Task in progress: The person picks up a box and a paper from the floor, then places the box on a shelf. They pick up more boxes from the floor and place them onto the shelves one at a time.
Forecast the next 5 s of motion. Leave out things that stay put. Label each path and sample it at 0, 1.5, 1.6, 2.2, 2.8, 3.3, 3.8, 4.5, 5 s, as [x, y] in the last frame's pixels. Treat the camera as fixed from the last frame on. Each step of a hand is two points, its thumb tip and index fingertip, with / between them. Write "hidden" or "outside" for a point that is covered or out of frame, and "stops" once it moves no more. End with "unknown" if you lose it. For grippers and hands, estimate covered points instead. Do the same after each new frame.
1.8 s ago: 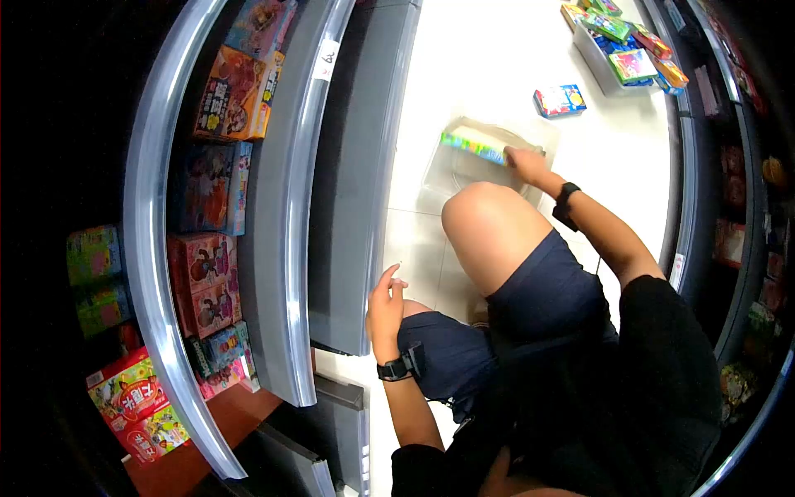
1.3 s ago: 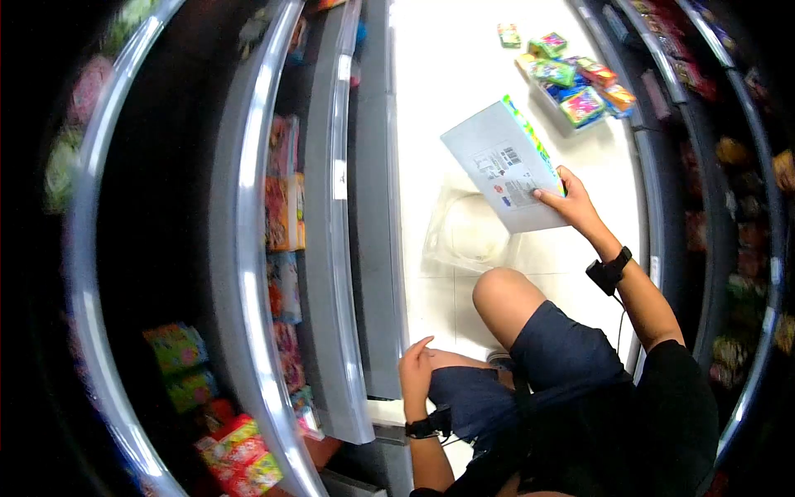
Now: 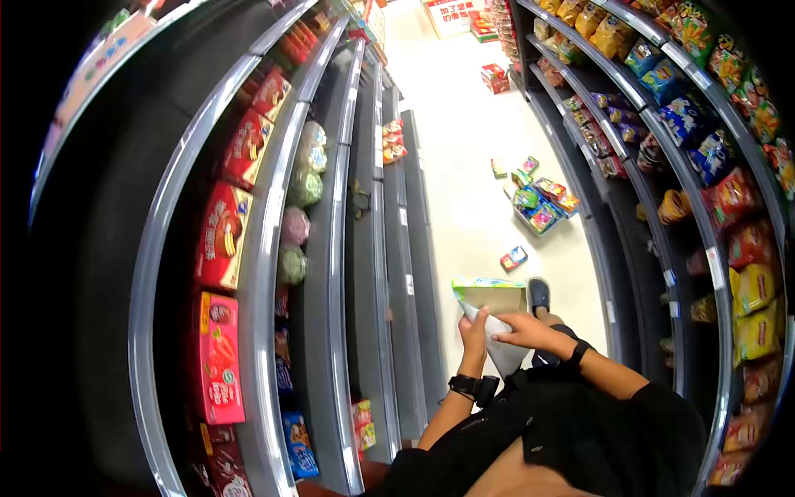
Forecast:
green-edged empty cardboard display tray: [492, 317] [437, 62] [434, 59] [440, 25] [461, 13] [468, 14] [471, 17] [500, 62] [503, 69]
left hand: [484, 308]/[483, 304] [421, 68]/[425, 69] [420, 66]/[424, 66] [439, 31]/[441, 19] [456, 15]/[458, 14] [464, 13]/[467, 14] [469, 16]/[473, 18] [486, 54]/[488, 54] [494, 62]/[496, 63]
right hand: [496, 338]/[494, 321] [450, 65]/[455, 65] [447, 60]/[451, 60] [447, 27]/[452, 28] [461, 11]/[464, 12] [466, 14]/[470, 17] [470, 12]/[477, 18] [498, 61]/[508, 61] [501, 67]/[510, 69]

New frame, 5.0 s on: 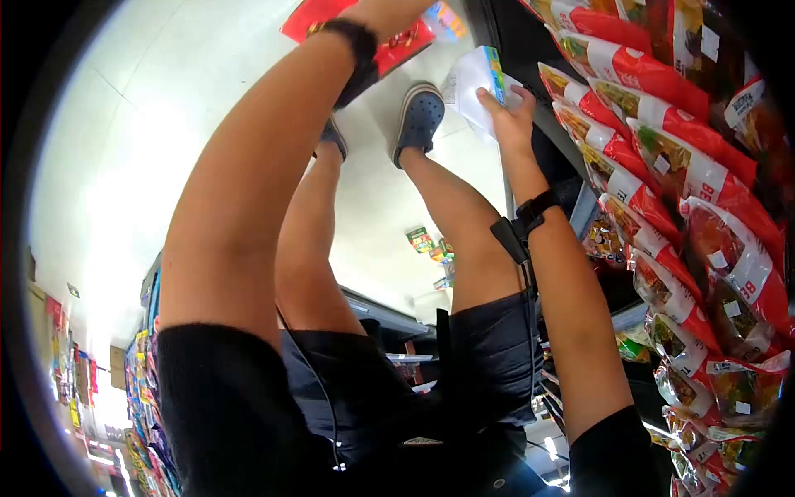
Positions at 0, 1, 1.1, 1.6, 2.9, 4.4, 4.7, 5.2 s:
green-edged empty cardboard display tray: [477, 87] [340, 47] [329, 61] [344, 48] [432, 27] [405, 17] [407, 39] [358, 48]
red cardboard carton: [373, 35] [297, 50] [297, 52] [329, 58] [329, 58] [358, 40] [362, 40] [369, 66]
orange and blue empty display box: [445, 21] [324, 91] [322, 95] [317, 110] [414, 31] [408, 32] stops
left hand: outside [318, 88]/[321, 85] [314, 91]/[316, 88] [307, 109]/[308, 105] [414, 53]/[397, 11] [398, 86]/[398, 78] [395, 95]/[398, 85] [335, 75]/[336, 56]
right hand: [478, 89]/[514, 87] [367, 70]/[349, 34] [359, 77]/[347, 35] [375, 70]/[346, 34] [474, 51]/[487, 4] [419, 62]/[410, 22] [425, 73]/[400, 51] [435, 154]/[424, 137]

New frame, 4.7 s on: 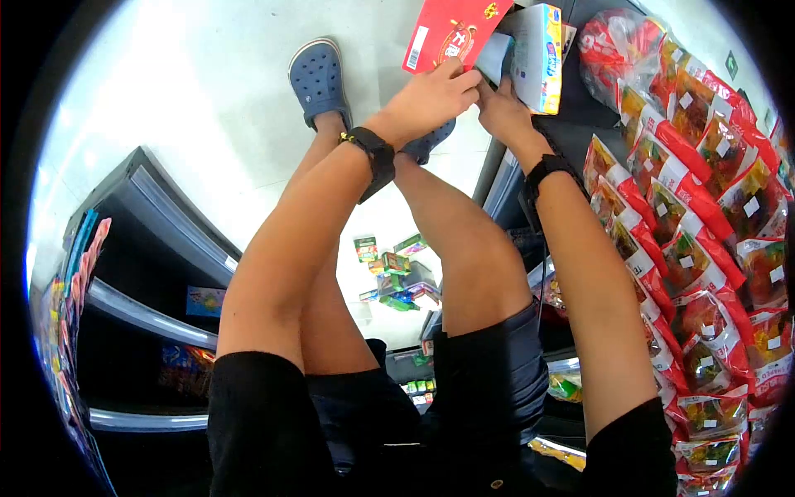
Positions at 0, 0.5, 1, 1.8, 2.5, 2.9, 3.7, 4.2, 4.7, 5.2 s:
red cardboard carton: [462, 35] [486, 55] [416, 62] stops
left hand: [461, 104]/[470, 96] [459, 57]/[477, 40] [302, 365]/[304, 352] [463, 366]/[464, 362] [427, 390]/[432, 391] [414, 396]/[418, 395] [394, 389]/[397, 382] [399, 398]/[398, 395] [403, 388]/[399, 387] [408, 389]/[405, 387]
right hand: [480, 94]/[471, 63] [503, 185]/[496, 163] [520, 347]/[514, 336] [294, 449]/[298, 461] [312, 447]/[312, 451] [272, 421]/[272, 419] [282, 398]/[280, 391] [308, 396]/[307, 392] [330, 398]/[331, 394] [329, 399]/[330, 398]

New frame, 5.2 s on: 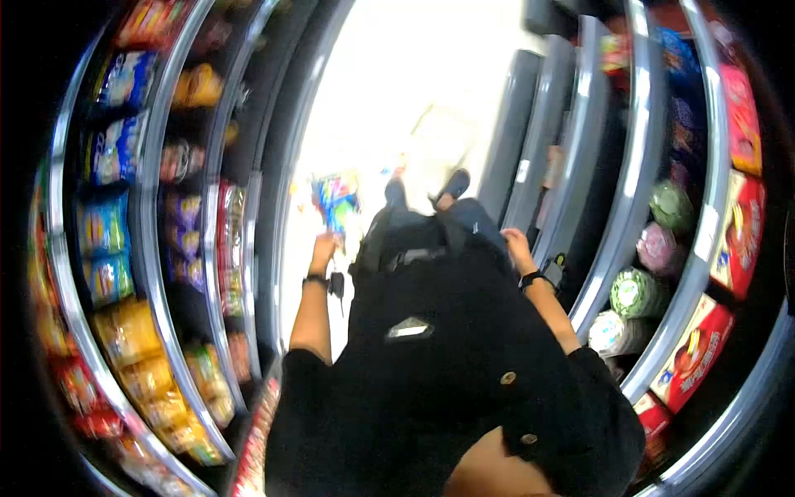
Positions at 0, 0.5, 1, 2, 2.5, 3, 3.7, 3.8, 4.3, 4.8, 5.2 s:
left hand: [335, 234]/[339, 239] [342, 243]/[341, 247] [381, 120]/[389, 117] outside [503, 52]/[509, 48] [509, 88]/[514, 89] [394, 116]/[388, 120] [387, 120]/[381, 125] [390, 146]/[386, 147] [399, 159]/[408, 164] [396, 168]/[401, 170]
right hand: [505, 232]/[501, 232] [509, 185]/[504, 187] [529, 128]/[524, 130] [397, 167]/[398, 167] [391, 148]/[377, 149] [371, 70]/[359, 61] [340, 136]/[342, 130] [340, 159]/[344, 156] [347, 142]/[348, 140] [364, 157]/[364, 159] [377, 167]/[374, 168]

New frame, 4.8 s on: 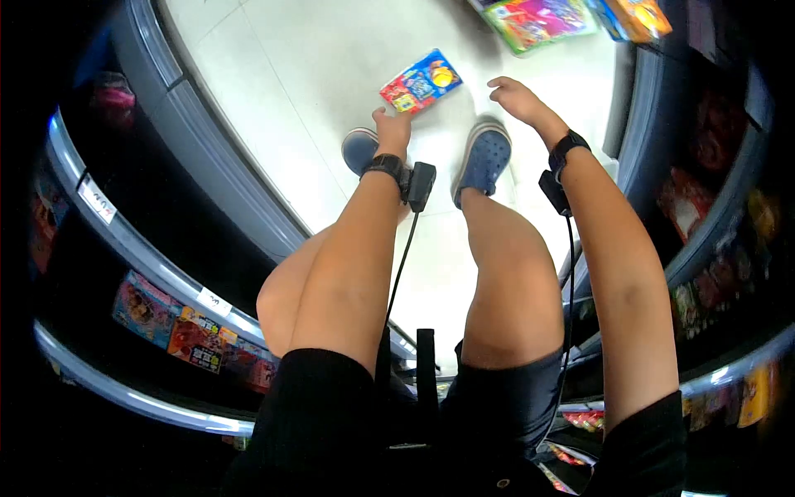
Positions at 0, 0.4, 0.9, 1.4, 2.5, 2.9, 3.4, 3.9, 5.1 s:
blue and red snack box: [421, 82] [418, 85] [453, 402] outside outside outside [297, 489] [271, 451] [270, 452]
left hand: [405, 114]/[382, 108] [402, 96]/[388, 92] [417, 467]/[382, 413] unknown
right hand: [489, 94]/[485, 84] [449, 83]/[452, 72] [584, 419]/[611, 332] unknown

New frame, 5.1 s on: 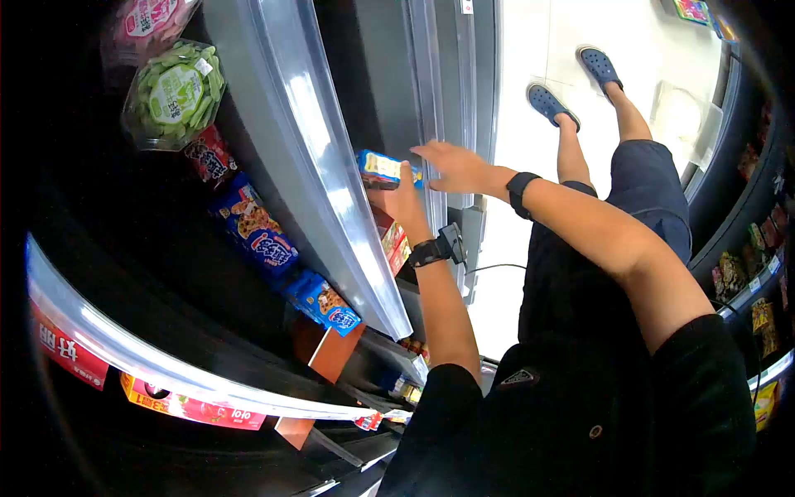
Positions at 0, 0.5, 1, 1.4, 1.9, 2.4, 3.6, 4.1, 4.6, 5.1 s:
blue and red snack box: [386, 170] [385, 179] [381, 164] [382, 173] [381, 164] [380, 168] [366, 171] [359, 171] [360, 163] [358, 158]
left hand: [407, 162]/[359, 180] [395, 180]/[364, 188] [388, 178]/[362, 183] [391, 182]/[374, 184] [393, 177]/[373, 176] [379, 194]/[361, 200] [359, 198]/[342, 201] [362, 196]/[361, 204] [365, 172]/[344, 178] [353, 165]/[334, 177]
right hand: [433, 181]/[414, 149] [406, 170]/[389, 161] [399, 155]/[368, 133] [404, 166]/[376, 140] [394, 154]/[386, 126] [421, 160]/[397, 141] [569, 134]/[568, 132] [566, 133]/[565, 131] [576, 120]/[578, 119] [613, 112]/[610, 109]

